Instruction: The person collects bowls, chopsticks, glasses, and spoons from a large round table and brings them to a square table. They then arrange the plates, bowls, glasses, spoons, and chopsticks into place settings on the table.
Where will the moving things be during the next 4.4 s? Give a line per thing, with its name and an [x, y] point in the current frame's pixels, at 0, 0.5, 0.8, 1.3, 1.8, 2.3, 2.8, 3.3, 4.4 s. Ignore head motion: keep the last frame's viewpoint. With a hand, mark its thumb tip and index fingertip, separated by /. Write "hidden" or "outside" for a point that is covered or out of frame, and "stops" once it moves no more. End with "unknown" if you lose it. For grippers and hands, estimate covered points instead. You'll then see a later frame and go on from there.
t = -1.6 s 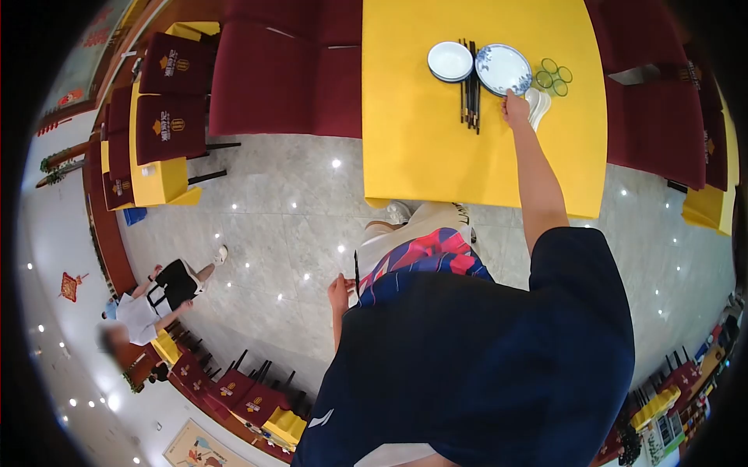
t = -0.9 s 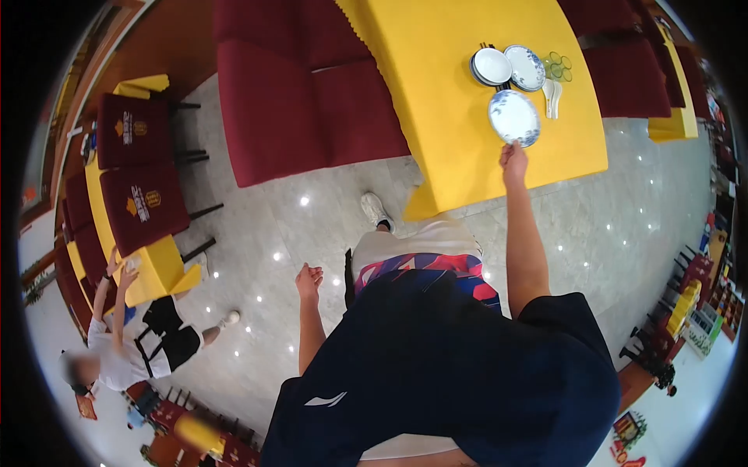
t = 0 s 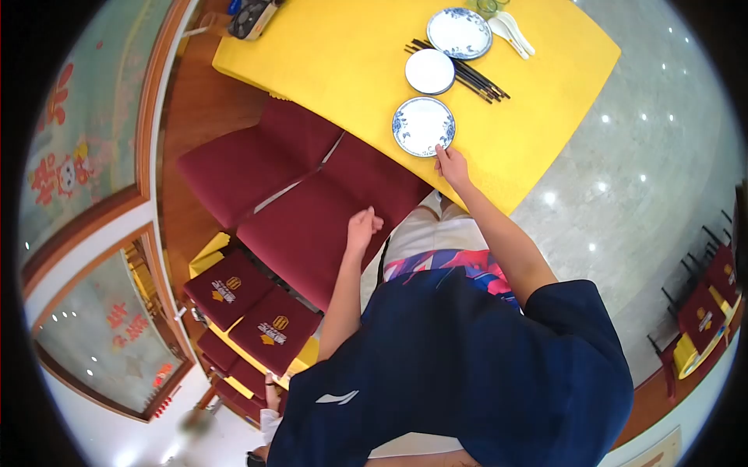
blue and white plate: [459, 33] [459, 33] [459, 33] [462, 33] [460, 33] [425, 5] [298, 38] [304, 44] [305, 44]
small white bowl: [429, 70] [429, 70] [429, 70] [429, 70] [429, 70] [429, 70] [429, 70] [431, 71] [435, 126]
left hand: [371, 206]/[379, 219] [373, 92]/[369, 79] [400, 45]/[401, 49] [446, 35]/[426, 45] [436, 32]/[423, 41] [399, 6]/[399, 19] [291, 55]/[297, 63] [294, 58]/[302, 66] [419, 73]/[407, 81]
right hand: [438, 144]/[438, 157] [466, 150]/[458, 165] [493, 167]/[477, 176] [472, 274]/[459, 263] [458, 261]/[445, 261] [459, 249]/[456, 254] [486, 138]/[477, 144] [445, 77]/[450, 98] [445, 137]/[440, 152]

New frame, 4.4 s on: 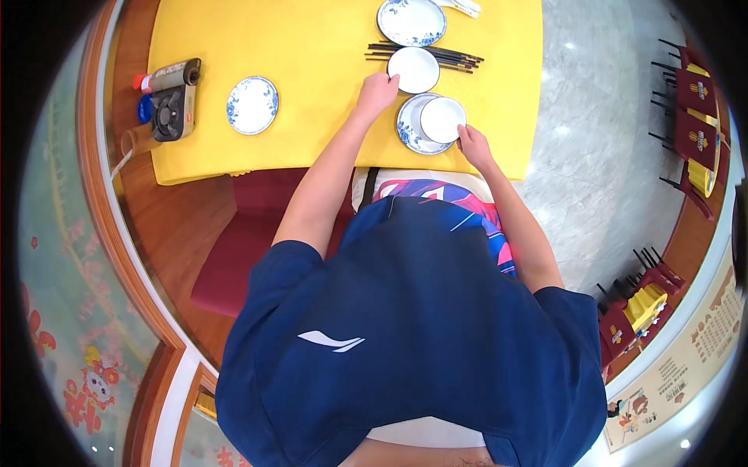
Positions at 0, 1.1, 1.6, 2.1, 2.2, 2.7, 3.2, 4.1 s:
small white bowl: [413, 70] [254, 104] stops
green drinking glass: outside outside outside outside outside [346, 67] [263, 85] [251, 99]
left hand: [400, 76]/[390, 89] [249, 119]/[258, 129] [254, 113]/[261, 126] [263, 147]/[279, 156] [273, 160]/[287, 168] [317, 78]/[324, 73] [274, 86]/[252, 77] [259, 99]/[239, 93]
right hand: [459, 125]/[460, 141] [458, 114]/[463, 132] [476, 30]/[485, 33] outside outside [347, 82]/[361, 62] outside outside

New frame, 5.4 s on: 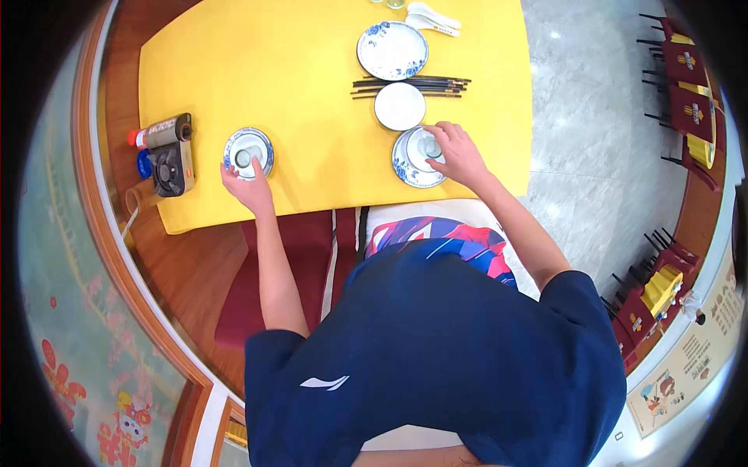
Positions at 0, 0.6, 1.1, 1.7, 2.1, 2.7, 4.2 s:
white soup spoon: [428, 25] [424, 22] [442, 38] [362, 132] [264, 157] [260, 154] [259, 161]
white soup spoon: [428, 25] [424, 22] [441, 37] [364, 130] [373, 129] [440, 148] [440, 167]
left hand: [256, 158]/[224, 163] [322, 222]/[307, 212] [314, 199]/[307, 189] [365, 149]/[372, 145] [275, 166]/[285, 158] [262, 160]/[269, 157] [274, 215]/[289, 203]
right hand: [433, 155]/[431, 128] [440, 33]/[448, 25] [448, 54]/[455, 55] [370, 158]/[372, 157] [385, 162]/[385, 159] [445, 172]/[450, 173] [445, 85]/[448, 76]

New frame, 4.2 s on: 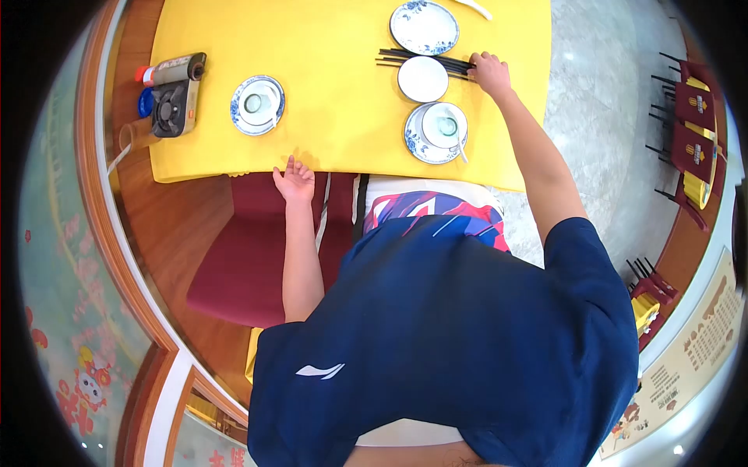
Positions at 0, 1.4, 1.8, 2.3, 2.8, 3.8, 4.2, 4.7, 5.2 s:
pair of black chopsticks: [438, 62] [458, 84] [347, 108] [235, 140] [227, 112] [246, 108] stops
left hand: [273, 168]/[292, 157] [415, 87]/[420, 81] [337, 90]/[350, 80] [229, 127]/[236, 118] [230, 95]/[231, 97] [241, 96]/[240, 97] [223, 109]/[226, 110] [294, 171]/[296, 166] [292, 151]/[297, 145]
right hand: [472, 68]/[475, 61] [482, 120]/[478, 121] [379, 139]/[376, 140] [340, 146]/[340, 146] [425, 117]/[419, 121] [386, 51]/[391, 50] [392, 52]/[391, 51] [389, 52]/[386, 49] [383, 48]/[383, 47]

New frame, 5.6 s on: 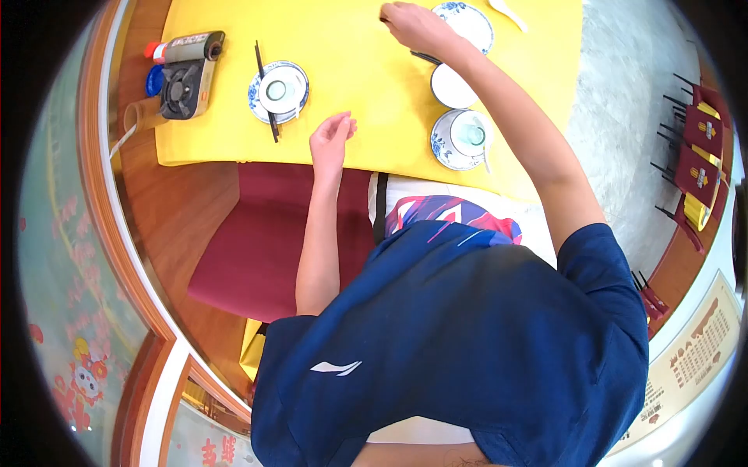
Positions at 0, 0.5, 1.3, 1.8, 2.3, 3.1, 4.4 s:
pair of black chopsticks: [411, 32] [389, 94] [439, 143] stops
left hand: [347, 121]/[349, 116] [385, 97]/[385, 92] [436, 128]/[441, 131] [441, 123]/[433, 133] [444, 121]/[433, 128] [426, 233]/[435, 244] [536, 209]/[541, 213]
right hand: [398, 20]/[392, 18] [386, 78]/[390, 59] [470, 181]/[466, 183] [468, 177]/[465, 177] [476, 175]/[472, 175] [543, 164]/[540, 167] [611, 175]/[607, 178]

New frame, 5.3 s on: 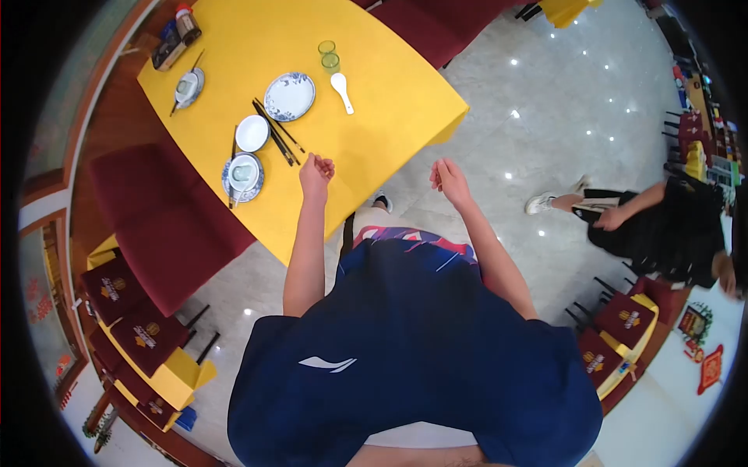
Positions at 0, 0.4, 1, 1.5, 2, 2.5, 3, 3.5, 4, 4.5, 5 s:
blue and white plate: [290, 96] [290, 96] [290, 96] [290, 96] [290, 96] [289, 102] [287, 102] [357, 44] [369, 55] stops
left hand: [310, 153]/[320, 160] [319, 138]/[328, 139] [351, 127]/[368, 124] [375, 138]/[389, 136] [335, 111]/[342, 108] [303, 106]/[317, 114] [301, 107]/[315, 111] [377, 51]/[391, 55] [383, 59]/[395, 65] [385, 78]/[394, 79] [380, 150]/[396, 134]
right hand: [443, 162]/[437, 172] [419, 98]/[418, 108] [381, 26]/[392, 35] [411, 48]/[413, 56] [313, 47]/[313, 45] [281, 77]/[284, 74] [280, 79]/[283, 77] [348, 14]/[354, 12] [363, 30]/[369, 29] [352, 20]/[359, 20] [264, 118]/[279, 113]

